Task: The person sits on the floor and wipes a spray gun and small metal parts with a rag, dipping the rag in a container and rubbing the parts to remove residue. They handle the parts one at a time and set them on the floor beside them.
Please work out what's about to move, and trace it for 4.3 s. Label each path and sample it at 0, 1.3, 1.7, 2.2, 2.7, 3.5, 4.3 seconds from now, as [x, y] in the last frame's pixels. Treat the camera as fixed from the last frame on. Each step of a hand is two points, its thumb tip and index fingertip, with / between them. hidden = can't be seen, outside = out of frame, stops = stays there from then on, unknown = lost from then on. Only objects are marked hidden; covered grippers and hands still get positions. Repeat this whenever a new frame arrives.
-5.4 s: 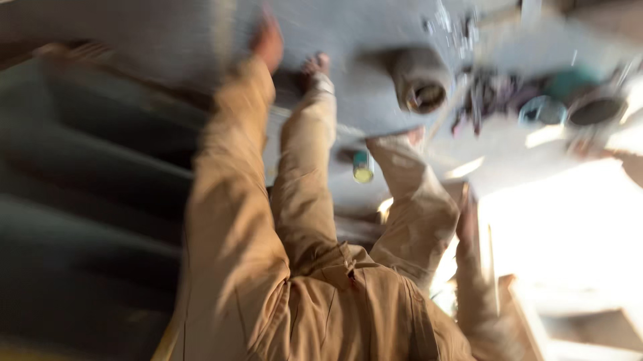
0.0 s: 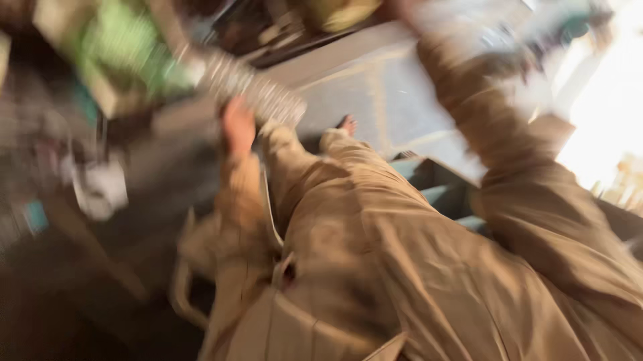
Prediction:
clear plastic bottle: [249, 88] outside outside outside hidden hidden hidden
left hand: [252, 94]/[247, 78] outside outside outside outside [615, 123]/[592, 121] [583, 168]/[574, 165]

